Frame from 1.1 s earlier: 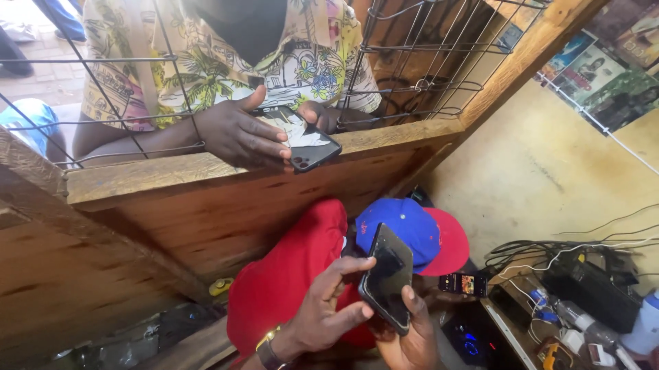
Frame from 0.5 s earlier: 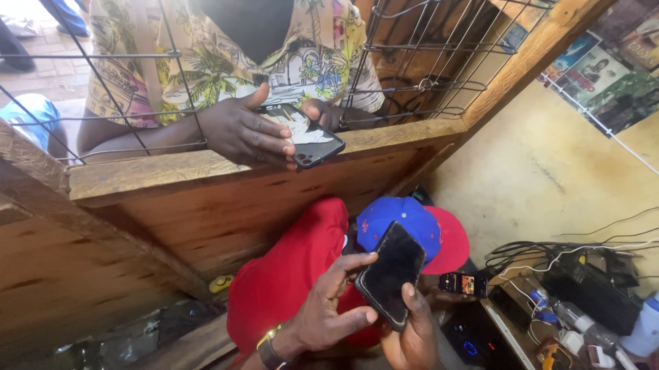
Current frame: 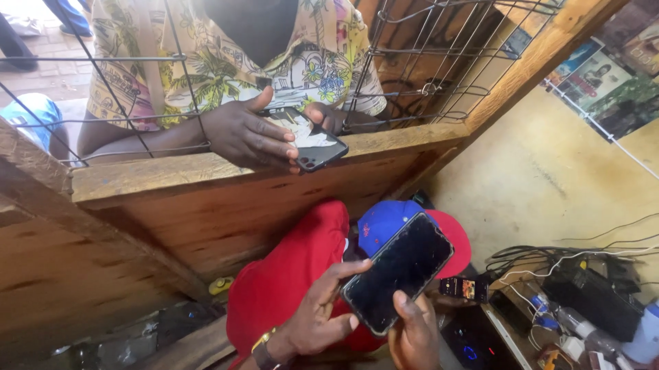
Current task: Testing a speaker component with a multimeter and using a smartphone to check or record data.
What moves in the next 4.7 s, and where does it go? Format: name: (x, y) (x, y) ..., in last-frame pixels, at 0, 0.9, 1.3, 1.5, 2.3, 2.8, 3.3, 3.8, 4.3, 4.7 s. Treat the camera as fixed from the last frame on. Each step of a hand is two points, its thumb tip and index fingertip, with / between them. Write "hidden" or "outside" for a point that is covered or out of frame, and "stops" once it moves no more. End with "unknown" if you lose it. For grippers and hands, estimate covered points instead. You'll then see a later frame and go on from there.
left hand: (360, 315)/(366, 264) (347, 309)/(355, 268) (346, 308)/(356, 272) (346, 310)/(356, 273) (350, 303)/(359, 274) (349, 301)/(359, 273) (356, 315)/(361, 270) (371, 307)/(374, 263) (373, 293)/(385, 253) (385, 293)/(391, 256)
right hand: (398, 293)/(385, 267) (383, 291)/(375, 292) (387, 294)/(380, 270) (387, 295)/(382, 269) (386, 303)/(383, 279) (387, 302)/(382, 278) (398, 291)/(383, 267) (405, 284)/(371, 285) (406, 286)/(373, 305) (412, 285)/(388, 311)

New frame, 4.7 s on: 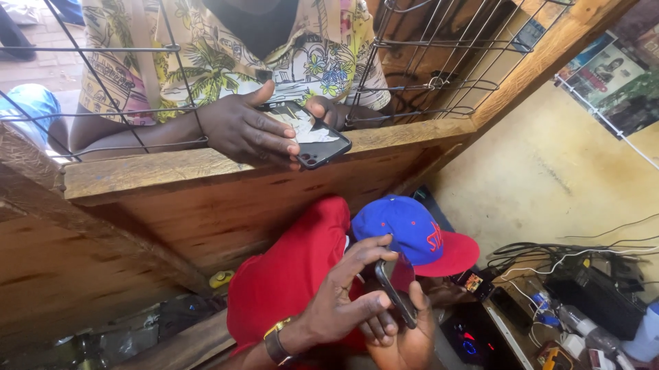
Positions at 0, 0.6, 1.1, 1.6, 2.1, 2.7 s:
left hand: (389, 297)/(396, 258) (391, 307)/(397, 258) (390, 310)/(399, 263) (393, 303)/(400, 261) (392, 318)/(402, 268) (344, 310)/(369, 289)
right hand: (416, 285)/(391, 311) (414, 284)/(397, 317) (415, 286)/(392, 316) (422, 284)/(394, 314) (422, 289)/(399, 318) (392, 305)/(375, 280)

